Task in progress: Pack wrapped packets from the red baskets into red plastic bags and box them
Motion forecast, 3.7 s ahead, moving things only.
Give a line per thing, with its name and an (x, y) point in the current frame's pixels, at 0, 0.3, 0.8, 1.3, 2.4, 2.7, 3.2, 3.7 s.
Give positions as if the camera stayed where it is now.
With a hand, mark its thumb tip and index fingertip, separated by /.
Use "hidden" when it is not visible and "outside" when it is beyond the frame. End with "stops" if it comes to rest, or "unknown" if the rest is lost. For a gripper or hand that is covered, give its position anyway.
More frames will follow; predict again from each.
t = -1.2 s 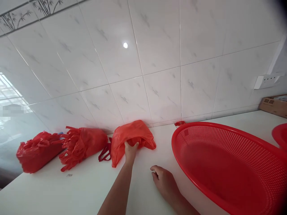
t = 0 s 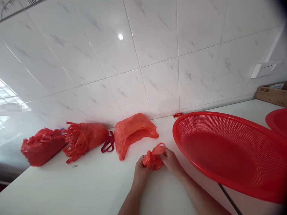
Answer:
red plastic bag: (153, 159) (147, 152) (146, 159) (136, 176) (157, 185) (156, 183) (161, 190) (161, 173)
left hand: (154, 162)/(152, 157) (135, 155)/(132, 151) (132, 161)/(124, 155) (125, 168)/(124, 165) outside unknown
right hand: (159, 152)/(158, 154) (164, 148)/(166, 152) (165, 154)/(169, 158) (173, 174)/(171, 170) (167, 194)/(170, 188) (166, 189)/(167, 181) (175, 186)/(163, 166) (173, 176)/(169, 164)

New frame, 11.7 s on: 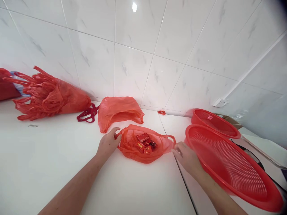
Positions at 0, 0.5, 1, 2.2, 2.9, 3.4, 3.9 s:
red plastic bag: (144, 145) (144, 145) (151, 135) (144, 138) (137, 144) (138, 149) (138, 150)
left hand: (121, 135)/(120, 130) (124, 138)/(119, 128) (117, 99)/(108, 85) (139, 126)/(139, 125) (127, 128)/(123, 134) unknown
right hand: (172, 150)/(174, 152) (168, 147)/(170, 145) (187, 107)/(185, 113) (155, 121)/(153, 121) (147, 126)/(146, 129) (144, 130)/(139, 133) (135, 133)/(136, 136)

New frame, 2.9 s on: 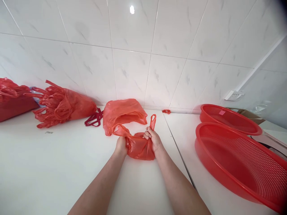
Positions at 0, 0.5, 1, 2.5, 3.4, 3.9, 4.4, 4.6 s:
red plastic bag: (140, 146) (140, 151) (141, 152) (142, 152) (143, 142) (145, 145) (123, 143) (96, 154)
right hand: (149, 127)/(148, 130) (145, 131)/(140, 135) (136, 135)/(138, 137) (142, 140)/(140, 135) (158, 132)/(157, 129) (146, 135)/(147, 140) (150, 133)/(150, 131) (151, 134)/(150, 132)

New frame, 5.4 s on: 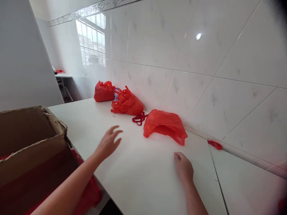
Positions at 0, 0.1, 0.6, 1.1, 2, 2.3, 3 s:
red plastic bag: hidden hidden hidden (165, 131) (167, 139) (177, 149) (184, 152)
left hand: (120, 138)/(123, 133) (139, 141)/(144, 133) (152, 128)/(154, 127) (162, 128)/(159, 117) (158, 128)/(158, 128) (154, 124)/(155, 122) (175, 154)/(180, 154)
right hand: (176, 155)/(174, 155) (173, 155)/(171, 154) (167, 138)/(166, 137) (161, 130)/(162, 130) (173, 147)/(179, 153) (186, 161)/(189, 162) (199, 157)/(207, 156)

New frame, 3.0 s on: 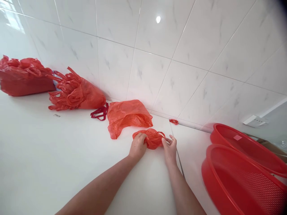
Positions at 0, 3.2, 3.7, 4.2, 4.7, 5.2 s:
red plastic bag: (152, 138) (147, 174) (145, 160) (150, 161) (151, 161) (154, 154)
left hand: (143, 143)/(148, 141) (143, 169)/(151, 148) (136, 153)/(139, 150) (145, 174)/(143, 183) (143, 156)/(147, 148) (146, 158)/(148, 156)
right hand: (163, 139)/(169, 135) (159, 155)/(160, 147) (165, 150)/(162, 146) (170, 150)/(169, 145) (153, 178)/(150, 165) (165, 156)/(161, 149)

